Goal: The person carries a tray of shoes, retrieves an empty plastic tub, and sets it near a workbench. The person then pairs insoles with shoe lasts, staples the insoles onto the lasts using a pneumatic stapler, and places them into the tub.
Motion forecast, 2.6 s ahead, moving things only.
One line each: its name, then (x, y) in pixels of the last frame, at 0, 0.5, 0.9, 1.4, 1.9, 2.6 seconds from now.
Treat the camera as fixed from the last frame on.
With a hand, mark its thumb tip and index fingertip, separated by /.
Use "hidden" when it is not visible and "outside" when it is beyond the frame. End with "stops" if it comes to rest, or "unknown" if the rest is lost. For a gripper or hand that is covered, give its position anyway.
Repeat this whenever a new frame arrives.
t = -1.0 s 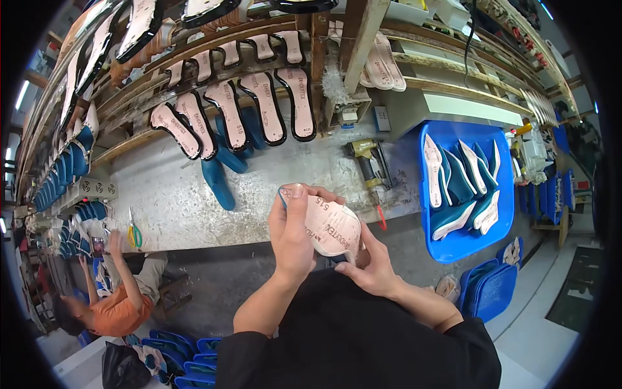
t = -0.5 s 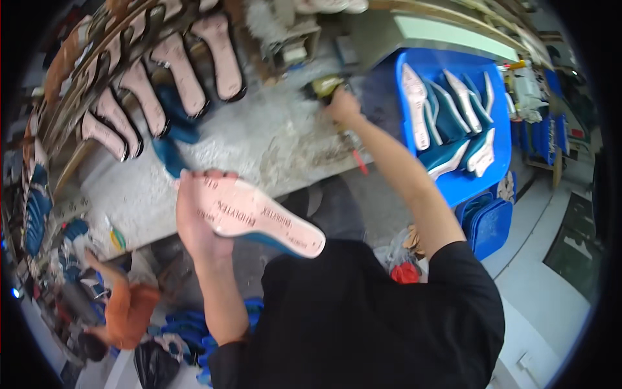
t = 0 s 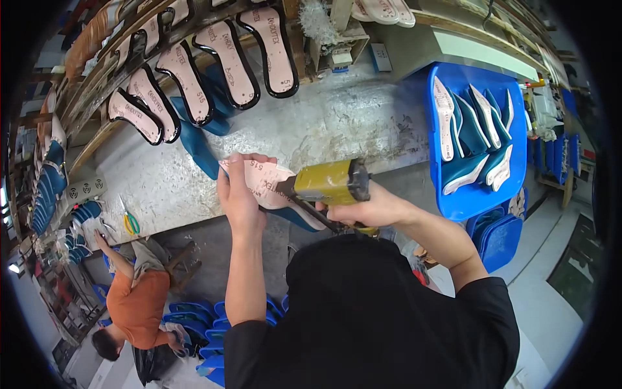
blue shoe last with pink insole: (272, 190) (308, 196) (438, 125) (521, 212) (508, 207) (475, 196)
yellow pneumatic stapler: (330, 193) (372, 95) (397, 109) (438, 136) stops
small stack of pink and blue insoles: (387, 10) (387, 10) (387, 10) outside (416, 9) (378, 111)
left hand: (234, 156)/(249, 159) (251, 151)/(268, 155) (411, 48)/(412, 43) (445, 23)/(441, 19) (462, 66)/outside (203, 157)/(192, 157)
right hand: (331, 216)/(320, 203) (363, 119)/(378, 96) (441, 180)/(455, 147) (482, 204)/(501, 207) (490, 128)/(473, 97) (414, 168)/(414, 151)

